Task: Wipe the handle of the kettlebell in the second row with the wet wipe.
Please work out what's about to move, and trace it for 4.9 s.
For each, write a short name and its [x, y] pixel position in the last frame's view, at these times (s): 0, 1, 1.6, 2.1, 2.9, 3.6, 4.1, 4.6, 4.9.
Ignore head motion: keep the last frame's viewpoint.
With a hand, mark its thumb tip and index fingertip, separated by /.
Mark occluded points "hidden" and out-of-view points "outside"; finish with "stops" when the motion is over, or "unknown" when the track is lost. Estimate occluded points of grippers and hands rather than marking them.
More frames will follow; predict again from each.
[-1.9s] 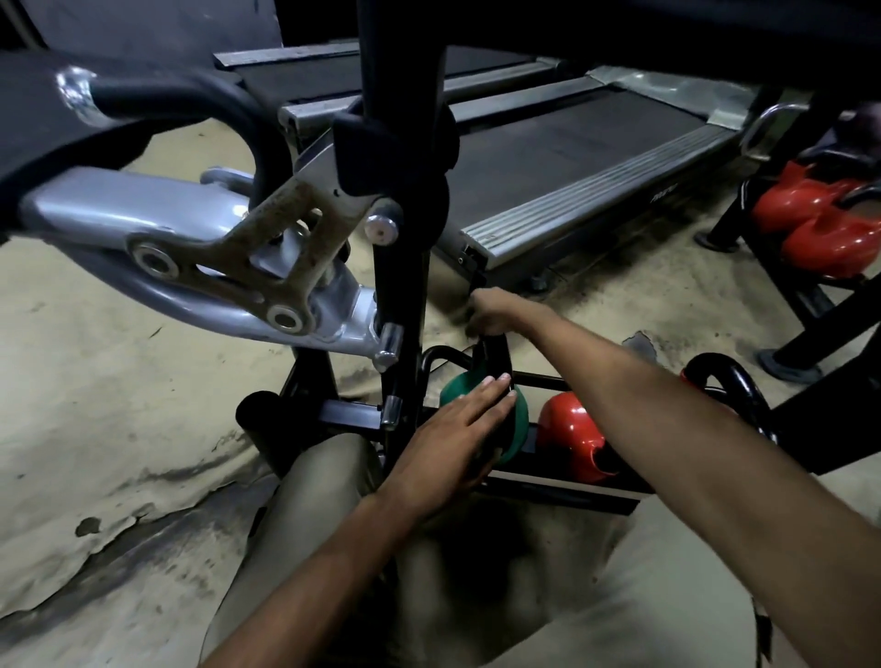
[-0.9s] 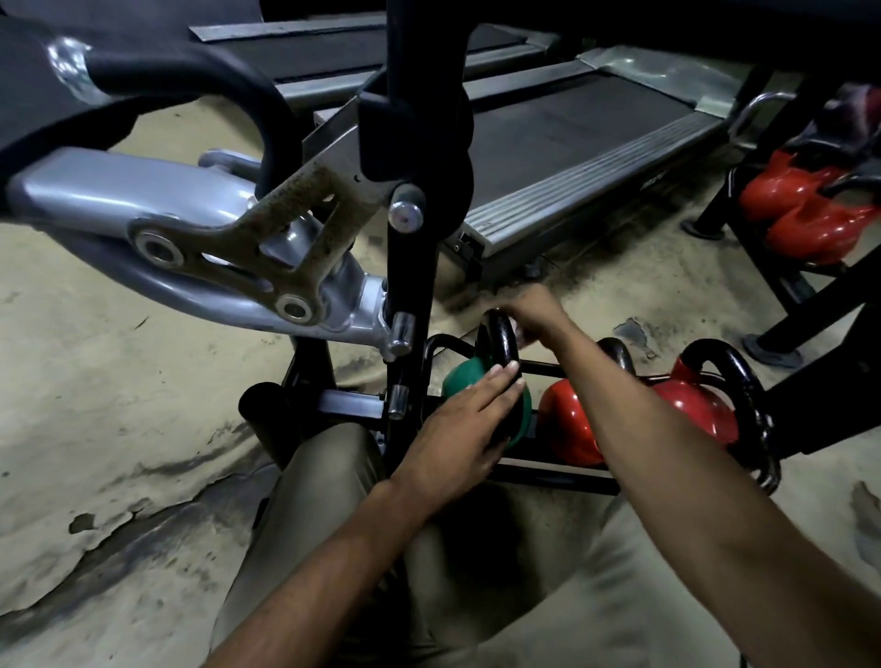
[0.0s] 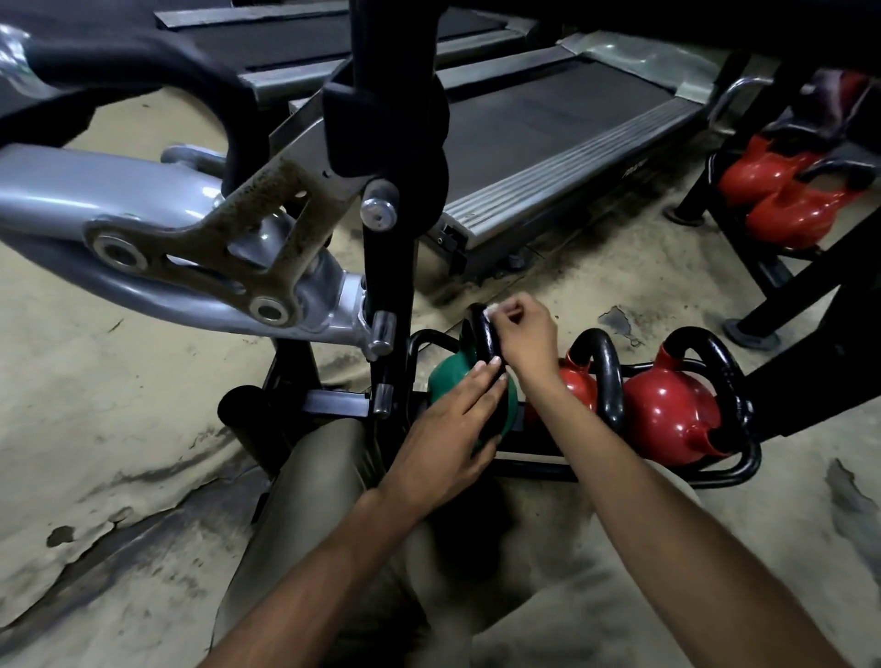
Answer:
white wet wipe: [491, 311] [523, 398] [616, 310] [601, 325] [579, 348] [599, 344] [613, 341] [612, 346] [611, 349]
left hand: [496, 435]/[504, 371] [518, 419]/[522, 372] [617, 433]/[626, 372] [603, 424]/[631, 365] [613, 430]/[625, 371] [614, 430]/[619, 373] [614, 430]/[623, 372] [614, 428]/[623, 372] [614, 419]/[618, 377]
right hand: [491, 310]/[494, 319] [520, 400]/[520, 399] [618, 309]/[614, 313] [567, 356]/[578, 348] [599, 359]/[578, 351] [579, 357]/[578, 352] [607, 328]/[609, 342] [591, 329]/[595, 324] [616, 347]/[619, 353]

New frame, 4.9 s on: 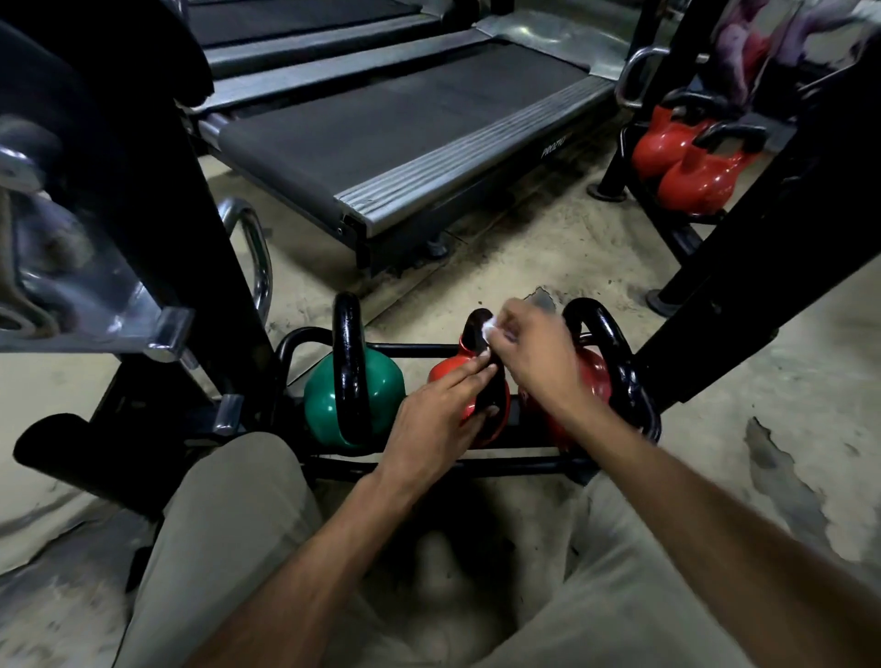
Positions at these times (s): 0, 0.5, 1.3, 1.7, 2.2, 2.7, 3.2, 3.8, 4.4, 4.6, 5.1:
white wet wipe: [489, 329] [501, 338] [498, 330] [474, 349] [488, 349] [503, 348] [501, 364] [466, 382] [488, 378] [507, 395] [502, 395]
left hand: [491, 406]/[494, 359] [486, 405]/[488, 368] [479, 412]/[487, 378] [486, 408]/[487, 379] [484, 435]/[493, 398] [483, 430]/[494, 412] [481, 430]/[491, 411] [481, 448]/[484, 446] [478, 441]/[483, 380] [478, 440]/[476, 382] [464, 466]/[464, 430]
right hand: [493, 327]/[497, 333] [497, 342]/[501, 339] [496, 334]/[495, 332] [498, 368]/[477, 358] [475, 333]/[474, 335] [504, 347]/[496, 349] [502, 371]/[500, 366] [473, 396]/[477, 396] [501, 393]/[480, 382] [507, 398]/[508, 392] [460, 410]/[469, 407]

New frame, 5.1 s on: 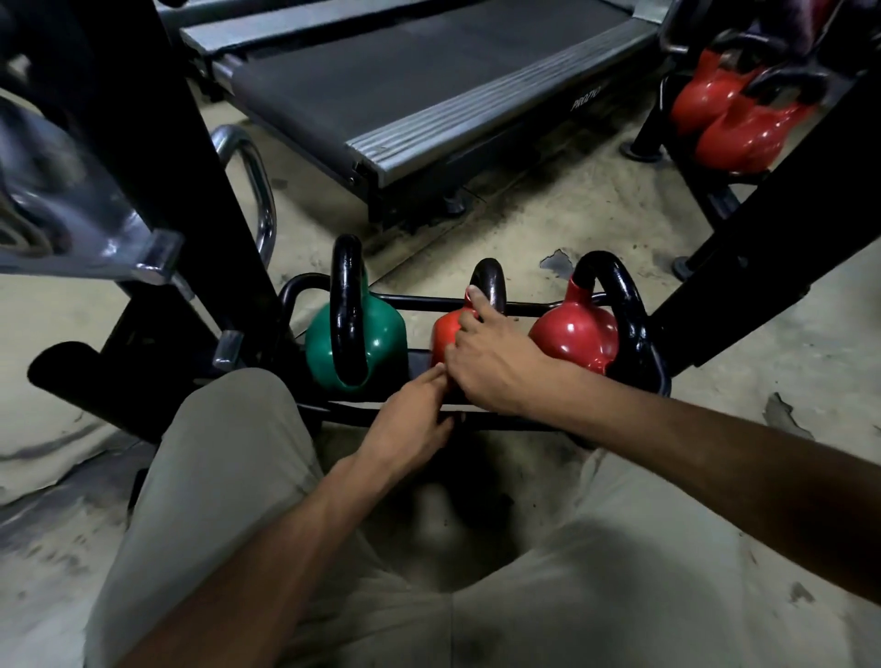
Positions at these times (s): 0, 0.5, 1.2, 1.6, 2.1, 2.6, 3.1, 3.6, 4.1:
white wet wipe: [502, 345] [496, 345] [505, 371] [479, 377] [484, 380] [488, 383] [508, 364] [507, 298] hidden
left hand: [460, 415]/[464, 381] [463, 403]/[465, 350] [464, 393]/[466, 353] [465, 388]/[465, 355] [458, 396]/[462, 370] [463, 383]/[461, 356] [484, 388]/[470, 360] [498, 359]/[485, 321] [484, 364]/[514, 296]
right hand: [458, 358]/[469, 357] [502, 353]/[504, 353] [502, 385]/[510, 375] [495, 378]/[489, 376] [453, 361]/[461, 352] [502, 376]/[494, 380] [502, 359]/[494, 344] [498, 305]/[493, 298] [487, 260]/[480, 280]

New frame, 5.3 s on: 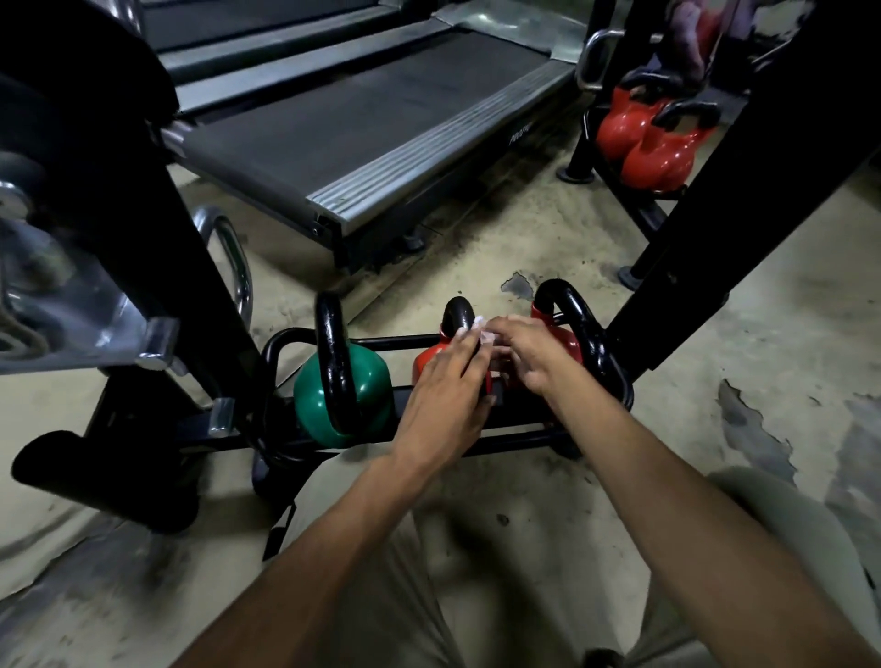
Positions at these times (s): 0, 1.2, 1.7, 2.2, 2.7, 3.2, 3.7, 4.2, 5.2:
white wet wipe: [483, 331] hidden [540, 306] [560, 270] [558, 282] [547, 304] [560, 298] [572, 292] [591, 299]
left hand: [491, 393]/[488, 334] [582, 361]/[612, 305] [607, 371]/[595, 310] [593, 381]/[561, 334] stops
right hand: [480, 326]/[484, 327] [540, 312]/[547, 308] [560, 293]/[546, 303] [562, 277]/[563, 279] [561, 288]/[561, 289] [573, 310]/[550, 306] [541, 298]/[541, 301] [561, 288]/[555, 297] [595, 305]/[593, 310]

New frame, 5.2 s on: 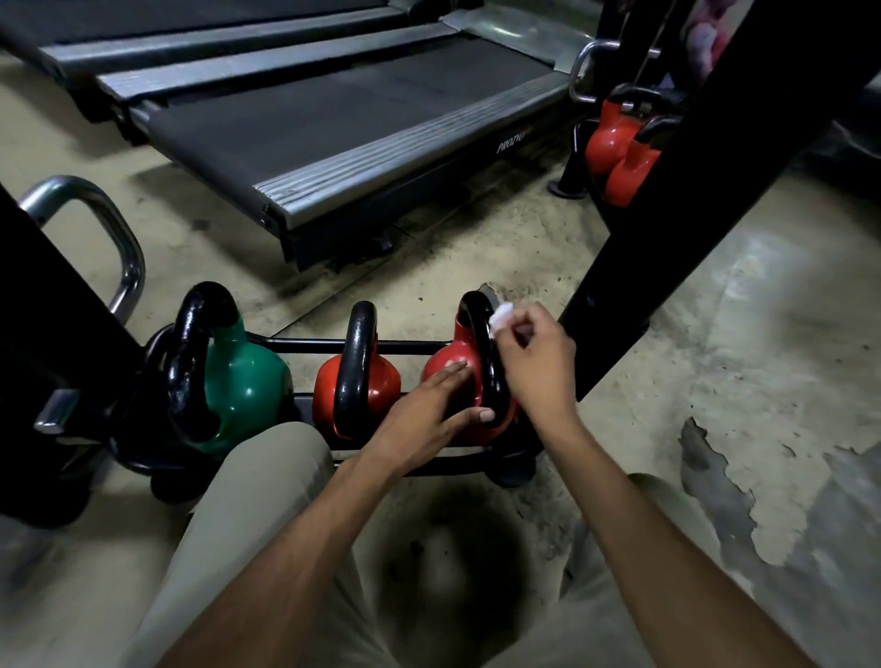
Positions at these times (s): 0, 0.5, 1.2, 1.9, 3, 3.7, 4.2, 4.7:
white wet wipe: [500, 317] [494, 314] [467, 338] [493, 361] [506, 385] [473, 389] [483, 412] [512, 394]
left hand: [491, 410]/[472, 358] [491, 411]/[471, 362] [492, 409]/[468, 360] [490, 409]/[464, 359] [491, 428]/[461, 360] [469, 432]/[462, 362] [468, 426]/[460, 359] [477, 429]/[459, 358]
right hand: [503, 324]/[501, 329] [494, 325]/[497, 323] [496, 356]/[475, 349] [497, 375]/[496, 365] [510, 392]/[510, 384] [480, 413]/[474, 393] [498, 414]/[491, 410] [507, 394]/[500, 375]

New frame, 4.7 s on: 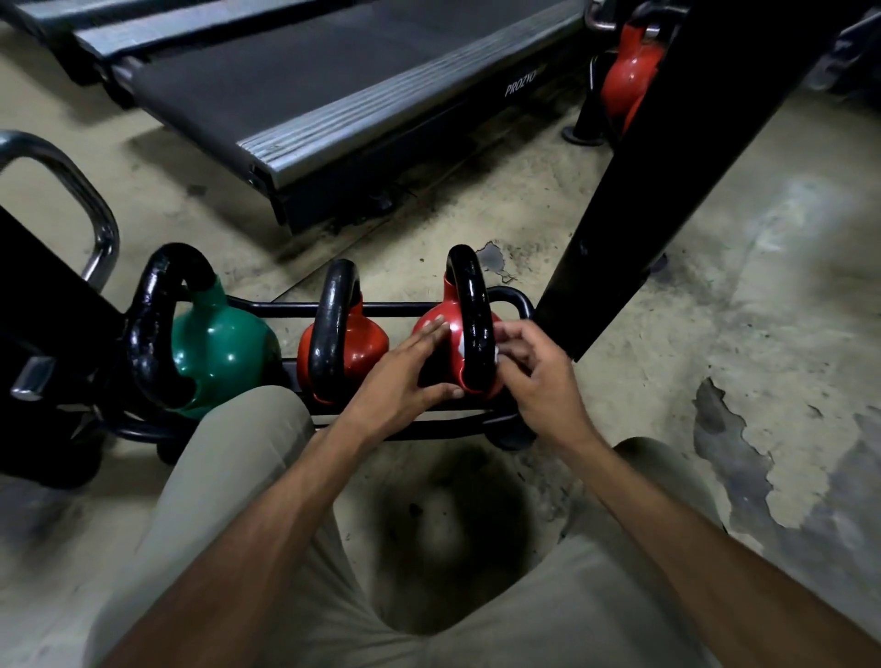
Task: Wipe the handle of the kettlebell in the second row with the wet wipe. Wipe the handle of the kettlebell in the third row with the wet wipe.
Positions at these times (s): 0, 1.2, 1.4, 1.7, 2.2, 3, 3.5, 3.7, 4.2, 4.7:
white wet wipe: [497, 354] hidden hidden [475, 387] [496, 375] [460, 286] [551, 331] [802, 237] hidden hidden
left hand: [463, 392]/[445, 318] [446, 389]/[450, 325] [444, 386]/[445, 323] [459, 389]/[445, 319] [462, 392]/[448, 320] [459, 395]/[450, 321] [535, 350]/[517, 341] [756, 169]/[743, 225] unknown
right hand: [492, 354]/[484, 334] [464, 368]/[471, 348] [470, 384]/[462, 377] [485, 385]/[486, 388] [496, 386]/[498, 372] [483, 300]/[458, 295] [575, 325]/[542, 325] [855, 205]/[760, 233] unknown

